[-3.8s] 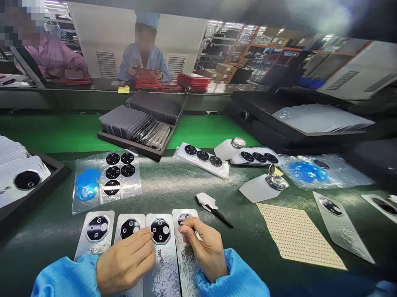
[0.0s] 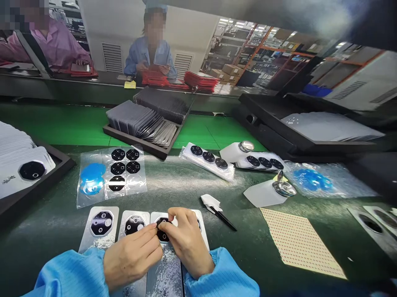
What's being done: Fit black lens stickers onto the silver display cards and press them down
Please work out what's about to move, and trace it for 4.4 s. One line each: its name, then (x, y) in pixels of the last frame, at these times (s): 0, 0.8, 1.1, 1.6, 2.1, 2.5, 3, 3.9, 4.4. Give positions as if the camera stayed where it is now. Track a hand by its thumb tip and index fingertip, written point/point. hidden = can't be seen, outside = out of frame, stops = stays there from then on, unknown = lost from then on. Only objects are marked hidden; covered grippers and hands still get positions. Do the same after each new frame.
small black lens sticker: (161, 221) (183, 222) (182, 222) (193, 229) (164, 232) (133, 231) stops
left hand: (158, 248)/(160, 248) (149, 296)/(153, 290) (126, 272)/(133, 267) (128, 260)/(133, 259) (128, 260)/(133, 258) (128, 263)/(135, 257) (128, 260)/(134, 255) stops
right hand: (169, 222)/(161, 228) (180, 220)/(184, 230) (189, 216)/(180, 226) (198, 233)/(193, 225) (169, 233)/(163, 233) (142, 231)/(134, 234) (138, 232)/(133, 235) (141, 230)/(135, 235) (140, 229)/(134, 233)

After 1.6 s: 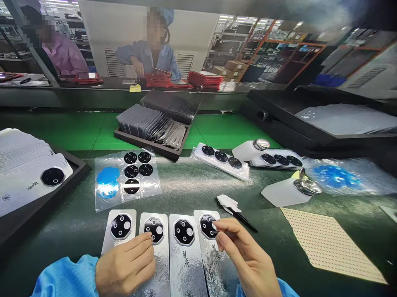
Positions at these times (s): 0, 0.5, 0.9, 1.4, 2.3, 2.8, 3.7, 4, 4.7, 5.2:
small black lens sticker: (215, 230) (185, 234) (152, 233) (152, 234) (155, 231) (154, 232) (162, 220) (169, 230) (163, 221) (164, 223)
left hand: (150, 263)/(155, 262) (150, 263)/(155, 260) (151, 266)/(156, 260) (151, 263)/(156, 258) (152, 261)/(155, 259) (151, 262)/(154, 260) (151, 263)/(155, 261) (149, 260)/(150, 262) (142, 249)/(148, 250) (144, 250)/(149, 250)
right hand: (221, 235)/(215, 227) (191, 235)/(184, 235) (161, 234)/(154, 236) (158, 235)/(153, 238) (161, 233)/(154, 237) (160, 232)/(153, 235) (171, 222)/(159, 220) (166, 227)/(169, 233) (167, 222)/(158, 221) (164, 224)/(163, 225)

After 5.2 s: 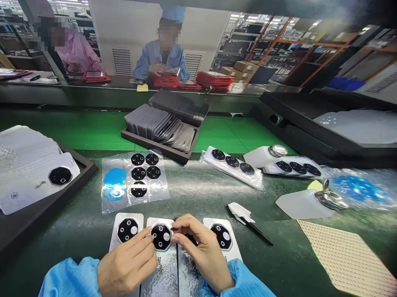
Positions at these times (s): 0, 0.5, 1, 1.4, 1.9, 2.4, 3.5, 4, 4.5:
small black lens sticker: (174, 231) (157, 227) (156, 228) (155, 229) (154, 227) (154, 229) (173, 215) (187, 217) (200, 241)
left hand: (152, 258)/(157, 257) (153, 259)/(157, 257) (154, 259)/(156, 258) (153, 258)/(157, 258) (153, 257)/(156, 259) (154, 257)/(157, 259) (152, 256)/(156, 258) (139, 271)/(141, 273) (117, 269)/(124, 267)
right hand: (174, 232)/(173, 233) (161, 233)/(155, 239) (162, 231)/(155, 238) (162, 228)/(156, 236) (159, 228)/(155, 235) (160, 230)/(154, 235) (177, 214)/(170, 216) (182, 216)/(185, 220) (201, 240)/(186, 231)

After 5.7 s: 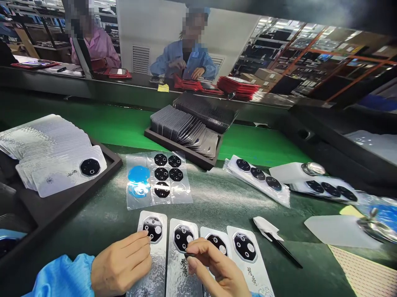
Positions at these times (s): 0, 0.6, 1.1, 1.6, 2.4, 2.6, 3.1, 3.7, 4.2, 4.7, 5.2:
small black lens sticker: (188, 255) (173, 247) (152, 235) (150, 231) (154, 229) (151, 232) (151, 231) (175, 220) (174, 225) stops
left hand: (148, 263)/(152, 261) (148, 261)/(151, 259) (151, 261)/(152, 260) (151, 260)/(152, 261) (150, 259)/(152, 260) (150, 259)/(153, 259) (149, 258)/(152, 259) (147, 258)/(150, 261) (145, 257)/(150, 258) (142, 251)/(146, 255) (142, 251)/(147, 257)
right hand: (191, 256)/(186, 260) (175, 248)/(170, 244) (161, 237)/(152, 239) (158, 234)/(150, 235) (159, 233)/(152, 235) (159, 234)/(152, 238) (159, 231)/(152, 235) (175, 231)/(173, 221) (175, 221)/(175, 236) (178, 221)/(175, 228) (181, 217)/(173, 228)

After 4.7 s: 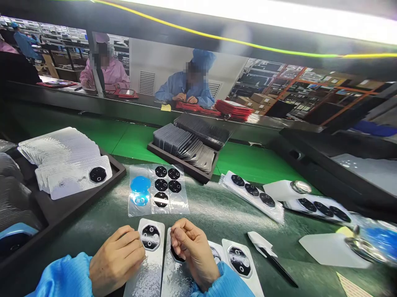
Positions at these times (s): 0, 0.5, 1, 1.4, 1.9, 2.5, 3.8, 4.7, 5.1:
small black lens sticker: (173, 230) (172, 229) (173, 230) (173, 226) (172, 224) (148, 228) stops
right hand: (176, 225)/(173, 233) (178, 222)/(171, 234) (173, 228)/(172, 235) (175, 226)/(171, 225) (172, 226)/(170, 227) (156, 230)/(149, 232) (153, 230)/(145, 235) stops

